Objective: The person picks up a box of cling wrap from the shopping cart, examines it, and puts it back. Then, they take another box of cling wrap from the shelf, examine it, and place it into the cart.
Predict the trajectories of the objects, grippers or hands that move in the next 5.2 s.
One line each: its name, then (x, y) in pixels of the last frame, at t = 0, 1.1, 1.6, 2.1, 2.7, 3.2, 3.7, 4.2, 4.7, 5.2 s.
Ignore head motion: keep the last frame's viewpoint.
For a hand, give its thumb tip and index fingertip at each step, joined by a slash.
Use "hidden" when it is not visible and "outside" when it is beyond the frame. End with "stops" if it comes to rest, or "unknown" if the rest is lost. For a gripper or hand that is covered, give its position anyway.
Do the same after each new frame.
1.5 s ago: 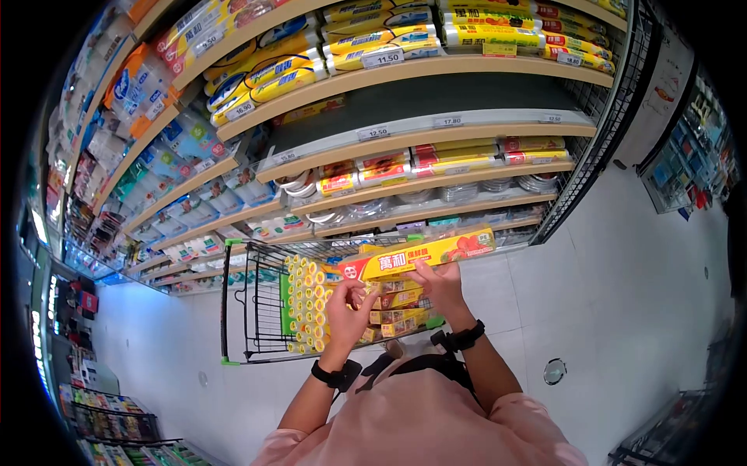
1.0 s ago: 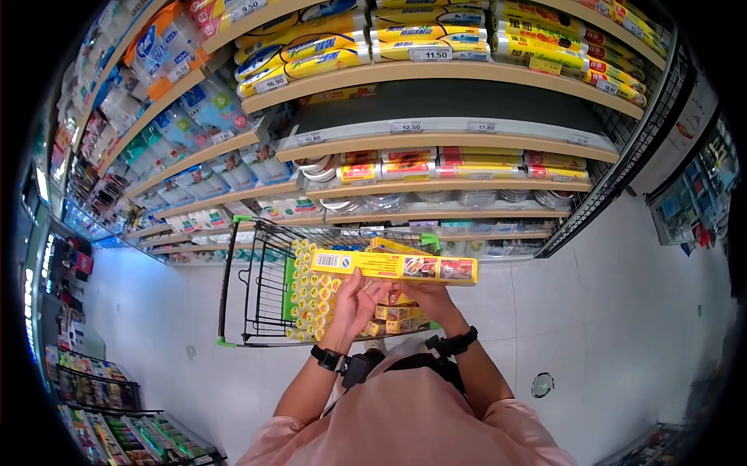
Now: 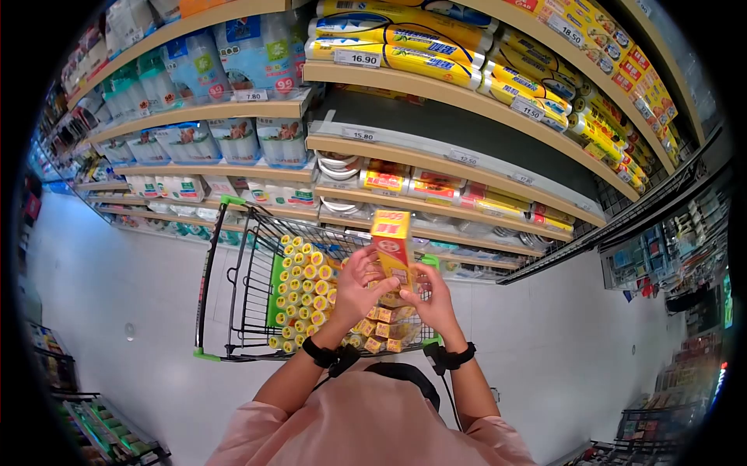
yellow and red cling wrap box: (393, 256) (384, 247) (388, 250) (387, 232) (345, 238) (355, 219) (390, 133) (392, 98) (377, 92) (378, 96)
left hand: (395, 280)/(381, 250) (317, 246)/(317, 234) (318, 243)/(332, 244) (352, 260)/(348, 242) (340, 236)/(342, 240) (362, 232)/(356, 219) (340, 168)/(336, 147) (339, 158)/(336, 140) stops
right hand: (404, 293)/(414, 266) (407, 258)/(396, 250) (379, 264)/(382, 253) (385, 261)/(397, 225) (372, 271)/(377, 238) (402, 246)/(402, 220) (439, 155)/(434, 131) (433, 114)/(434, 95) (406, 98)/(405, 91) (407, 91)/(403, 82)

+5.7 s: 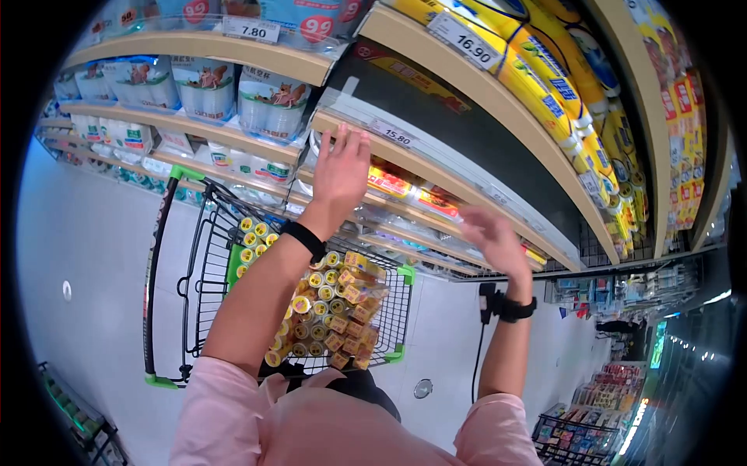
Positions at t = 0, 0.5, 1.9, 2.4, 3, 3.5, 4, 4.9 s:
yellow and red cling wrap box: hidden hidden (412, 298) (400, 329) (369, 300) (341, 309) (349, 300) (339, 312)
left hand: (358, 162)/(364, 136) (350, 265)/(350, 254) (277, 346)/(280, 333) (350, 355)/(351, 321) (317, 327)/(316, 304) (320, 324)/(320, 307) (330, 320)/(320, 297) (320, 323)/(317, 307)
right hand: (461, 228)/(462, 214) (390, 346)/(388, 341) (409, 292)/(422, 284) (456, 309)/(448, 293) (462, 317)/(450, 303) (432, 329)/(423, 304) (418, 329)/(412, 315) (394, 357)/(410, 328)

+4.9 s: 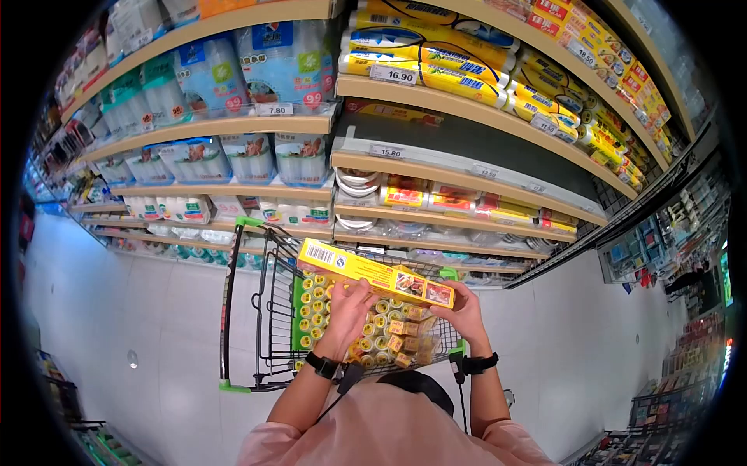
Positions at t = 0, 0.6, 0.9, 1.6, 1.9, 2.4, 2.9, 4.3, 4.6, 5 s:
yellow and red cling wrap box: (377, 275) (367, 284) (365, 279) (369, 274) (373, 287) (373, 263) (415, 219) (382, 120) stops
left hand: (363, 281)/(359, 273) (365, 299)/(365, 285) (363, 291)/(363, 274) (372, 296)/(367, 276) (384, 307)/(381, 276) (403, 272)/(395, 265) (428, 246)/(414, 229) (374, 169)/(370, 163) stops
right hand: (432, 309)/(440, 283) (418, 320)/(426, 285) (413, 313)/(421, 285) (415, 305)/(418, 280) (418, 308)/(410, 300) (414, 289)/(418, 261) (454, 252)/(464, 221) (422, 124)/(417, 111) (419, 118)/(409, 106) (421, 126)/(418, 118)

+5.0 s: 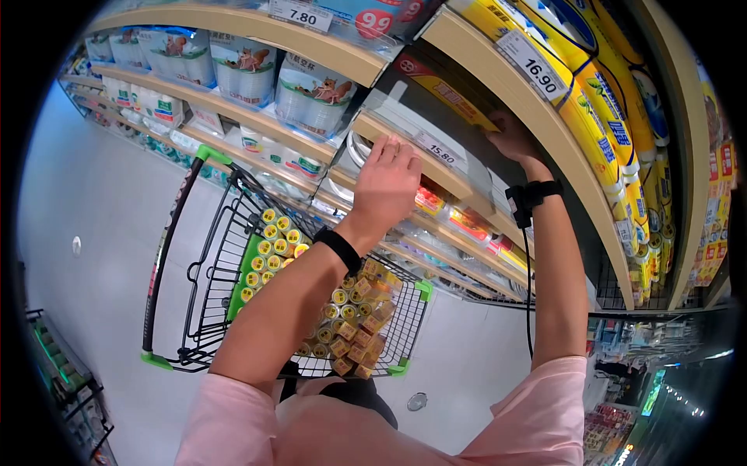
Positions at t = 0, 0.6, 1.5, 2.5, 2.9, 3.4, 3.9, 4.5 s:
yellow and red cling wrap box: (449, 94) (461, 105) stops
yellow and red cling wrap box: hidden hidden (382, 328) (408, 331) (413, 326) (349, 340) (351, 350) (342, 337)
left hand: (406, 174)/(413, 154) (404, 185)/(413, 165) (285, 351)/(287, 351) (319, 350)/(319, 347) (344, 359)/(347, 346) (330, 340)/(335, 338) (343, 374)/(350, 345) (327, 359)/(337, 341)
right hand: (492, 132)/(492, 118) (415, 344)/(416, 334) (380, 341)/(382, 318) (421, 339)/(438, 329) (468, 347)/(473, 340) (419, 391)/(439, 352) (446, 377)/(437, 353) (406, 373)/(430, 344)

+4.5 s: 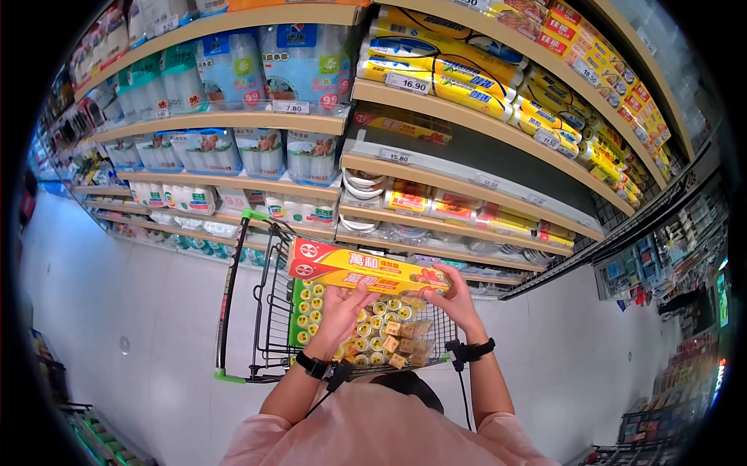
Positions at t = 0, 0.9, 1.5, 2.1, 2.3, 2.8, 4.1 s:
yellow and red cling wrap box: (370, 270) (364, 277) (379, 289) (389, 285) (401, 288) (371, 280) (406, 247)
left hand: (362, 282)/(367, 272) (367, 286)/(357, 256) (384, 294)/(376, 262) (404, 296)/(389, 273) (410, 293)/(396, 275) (340, 270)/(359, 273) (410, 261)/(405, 243)
right hand: (427, 293)/(435, 265) (415, 295)/(429, 269) (433, 289)/(446, 273) (421, 291)/(432, 266) (414, 295)/(424, 268) (399, 295)/(408, 267) (447, 265)/(450, 236)

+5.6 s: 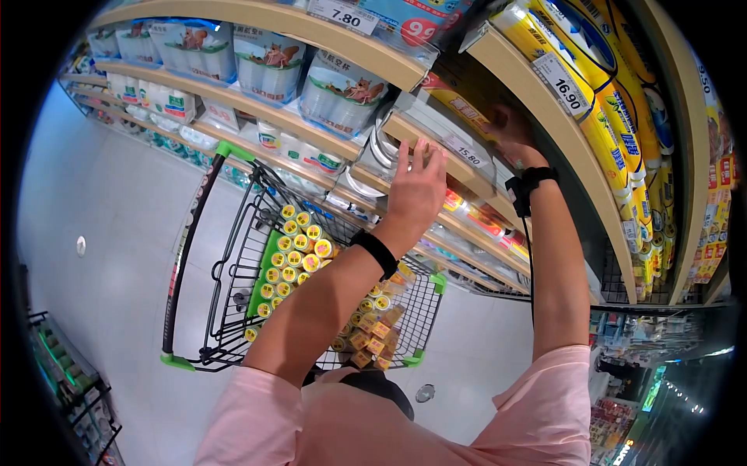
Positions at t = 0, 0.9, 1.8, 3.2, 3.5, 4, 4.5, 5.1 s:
yellow and red cling wrap box: hidden hidden (391, 348) (465, 342) (475, 356) (484, 376) (494, 384) (503, 382)
left hand: (436, 177)/(441, 150) (430, 185)/(440, 151) (336, 347)/(337, 338) (385, 355)/(384, 349) (464, 364)/(462, 352) (468, 376)/(462, 367) (482, 384)/(483, 371) (499, 394)/(497, 379)
right hand: (483, 128)/(491, 108) (510, 227)/(512, 215) (393, 350)/(398, 339) (514, 353)/(505, 347) (519, 361)/(508, 352) (503, 391)/(519, 369) (534, 385)/(523, 374) (536, 377)/(522, 375)

